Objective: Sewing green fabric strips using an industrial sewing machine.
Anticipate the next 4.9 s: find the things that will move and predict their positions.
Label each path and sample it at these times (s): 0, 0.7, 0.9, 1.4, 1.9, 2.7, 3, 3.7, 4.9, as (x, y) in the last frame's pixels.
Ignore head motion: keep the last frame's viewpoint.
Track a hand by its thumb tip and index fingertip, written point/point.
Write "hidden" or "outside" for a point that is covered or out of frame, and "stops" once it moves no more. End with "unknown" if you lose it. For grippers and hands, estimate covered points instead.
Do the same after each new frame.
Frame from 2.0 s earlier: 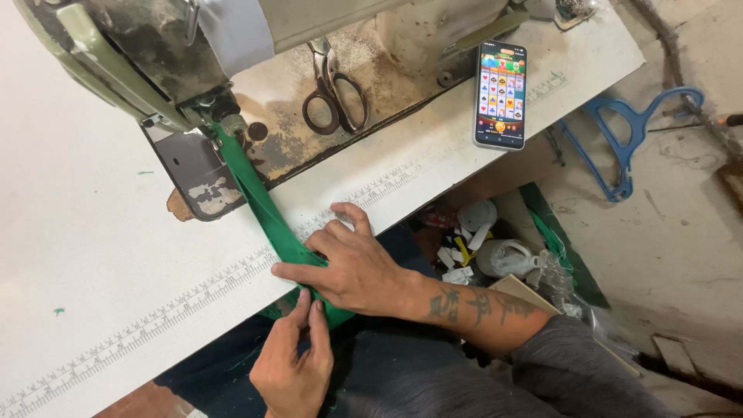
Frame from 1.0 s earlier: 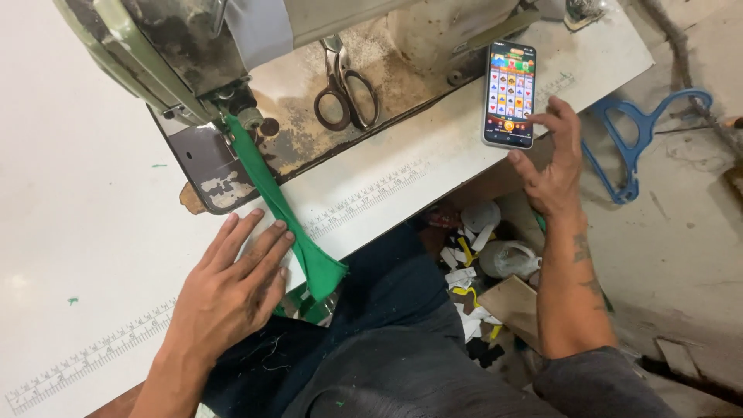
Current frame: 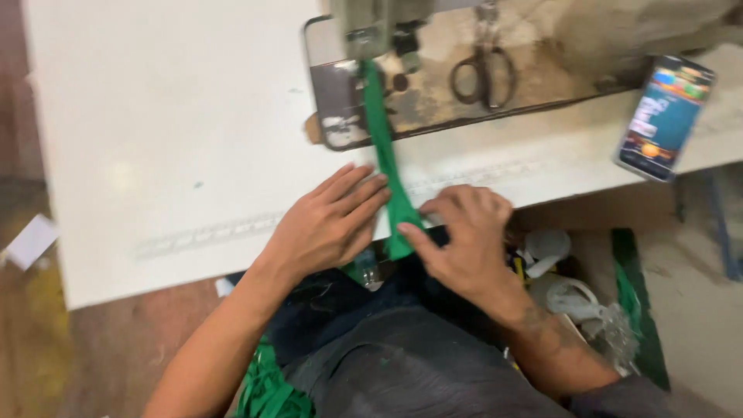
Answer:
long green fabric strip: (388, 168) (387, 184) (391, 188) (391, 185) (387, 172) (385, 170) (387, 165) (386, 198) (393, 189)
left hand: (380, 219)/(394, 191) (382, 244)/(389, 211) (379, 243)/(389, 210) (386, 244)/(391, 212) (386, 246)/(391, 210) (369, 189)/(372, 161) (404, 264)/(383, 234) (390, 280)/(378, 258) (384, 234)/(395, 205)
right hand: (405, 230)/(427, 213) (393, 290)/(412, 298) (410, 245)/(401, 255) (389, 226)/(376, 161) (389, 233)/(376, 164) (377, 183)/(372, 117) (393, 219)/(399, 208) (399, 261)/(387, 226) (425, 203)/(430, 177)

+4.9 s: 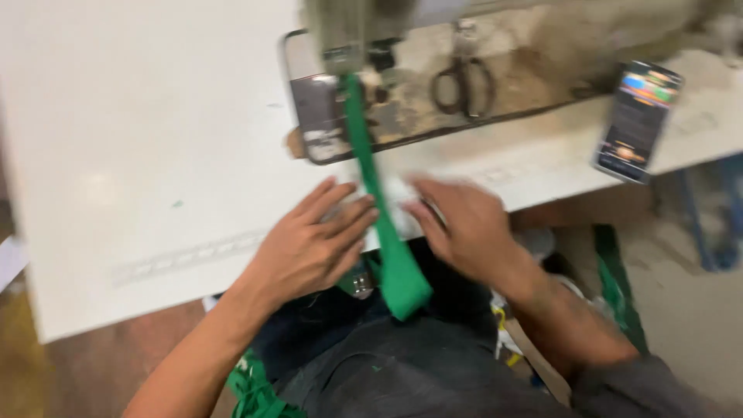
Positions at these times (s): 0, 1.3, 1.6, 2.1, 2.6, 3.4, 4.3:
long green fabric strip: (375, 195) (374, 180) (375, 177) (372, 184) (362, 186) (360, 200) (364, 199)
left hand: (368, 241)/(378, 211) (365, 257)/(375, 224) (355, 224)/(369, 193) (346, 185)/(364, 162) (362, 196)/(361, 151) (380, 289)/(364, 274) (384, 281)/(373, 269)
right hand: (407, 208)/(412, 182) (380, 237)/(361, 180) (373, 212)/(353, 151) (404, 191)/(393, 148) (605, 189)/(634, 155) (386, 236)/(347, 221) (373, 257)/(364, 221)

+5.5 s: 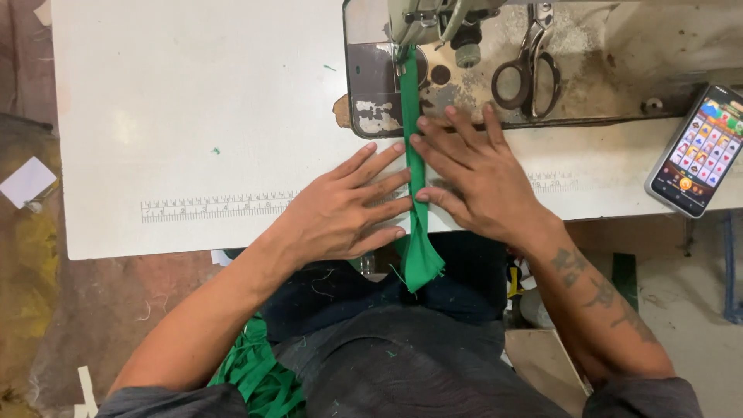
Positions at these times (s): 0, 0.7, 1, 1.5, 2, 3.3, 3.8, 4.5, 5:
long green fabric strip: (416, 174) (417, 169) (416, 162) (398, 158) (388, 165) (393, 180) (401, 183) (416, 171) (417, 195)
left hand: (407, 234)/(415, 200) (400, 225)/(413, 192) (393, 190)/(405, 163) (405, 161)/(403, 132) (375, 260)/(367, 268) (396, 265)/(384, 240) (387, 230)/(385, 212) (405, 222)/(415, 199) (402, 230)/(416, 200)
right hand: (419, 194)/(412, 137) (408, 220)/(412, 141) (409, 190)/(408, 109) (627, 197)/(706, 176) (678, 223)/outside (401, 241)/(388, 214) (411, 236)/(396, 213) (418, 237)/(405, 222) (431, 165)/(430, 110)

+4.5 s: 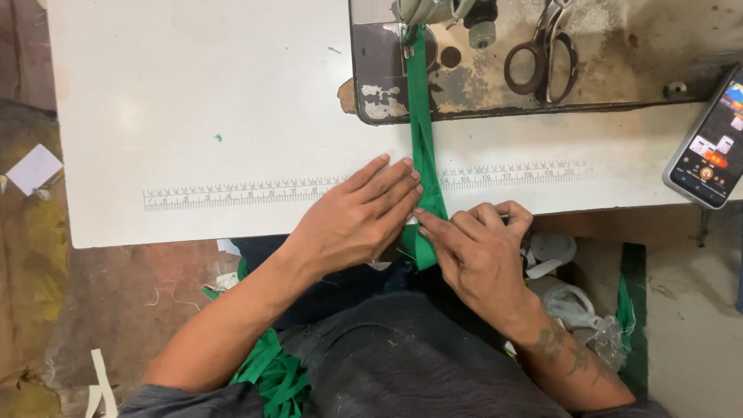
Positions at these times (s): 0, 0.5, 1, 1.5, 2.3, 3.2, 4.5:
long green fabric strip: (425, 163) (426, 187) (414, 200) (415, 172) (417, 181) (412, 176) (410, 174)
left hand: (414, 215)/(424, 191) (410, 223)/(425, 192) (411, 233)/(426, 196) (413, 232)/(427, 196) (415, 232)/(428, 199) (408, 234)/(427, 199) (407, 229)/(425, 197)
right hand: (427, 231)/(413, 215) (441, 157)/(442, 98) (405, 151)/(418, 135) (418, 224)/(440, 194) (673, 211)/(716, 187) (432, 182)/(430, 131) (428, 186)/(426, 135)

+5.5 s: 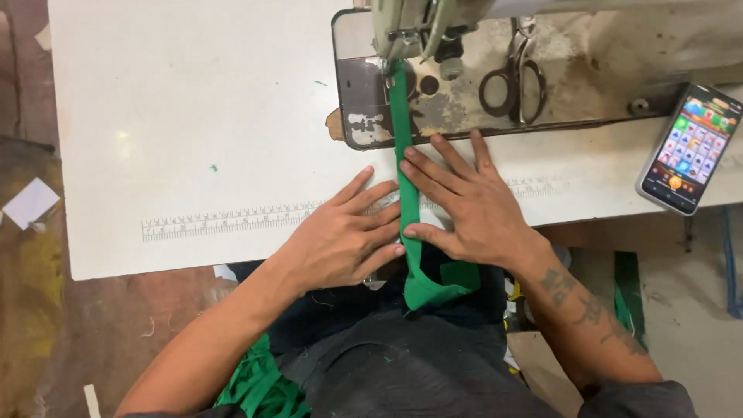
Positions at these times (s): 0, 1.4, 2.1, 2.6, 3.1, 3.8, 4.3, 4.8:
long green fabric strip: (410, 209) (403, 172) (394, 179) (401, 186) (400, 185) (412, 188) (414, 185) (411, 178)
left hand: (404, 251)/(408, 223) (399, 196)/(398, 154) (403, 274)/(395, 286) (404, 283)/(387, 260) (404, 282)/(386, 256) (406, 215)/(410, 191) (403, 242)/(419, 204) (399, 243)/(415, 202)
right hand: (405, 232)/(403, 164) (653, 204)/(719, 185) (423, 231)/(460, 163) (415, 236)/(381, 220) (415, 238)/(392, 214) (428, 243)/(408, 220) (702, 208)/outside (654, 217)/(687, 188)

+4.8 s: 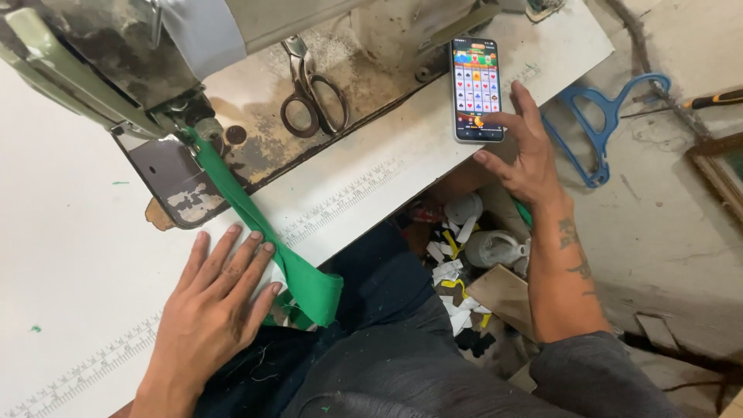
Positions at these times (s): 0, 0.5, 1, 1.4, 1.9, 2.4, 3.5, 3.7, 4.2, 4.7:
left hand: (279, 289)/(273, 246) (268, 283)/(265, 247) (264, 282)/(265, 245) (261, 290)/(263, 252) (268, 287)/(265, 253) stops
right hand: (479, 154)/(487, 120) (289, 284)/(288, 234) (278, 271)/(275, 227) (277, 273)/(275, 225) (456, 163)/(489, 124) (491, 147)/(516, 97) (280, 268)/(294, 257) (316, 276)/(319, 233) (464, 154)/(480, 116) (469, 146)/(490, 105)

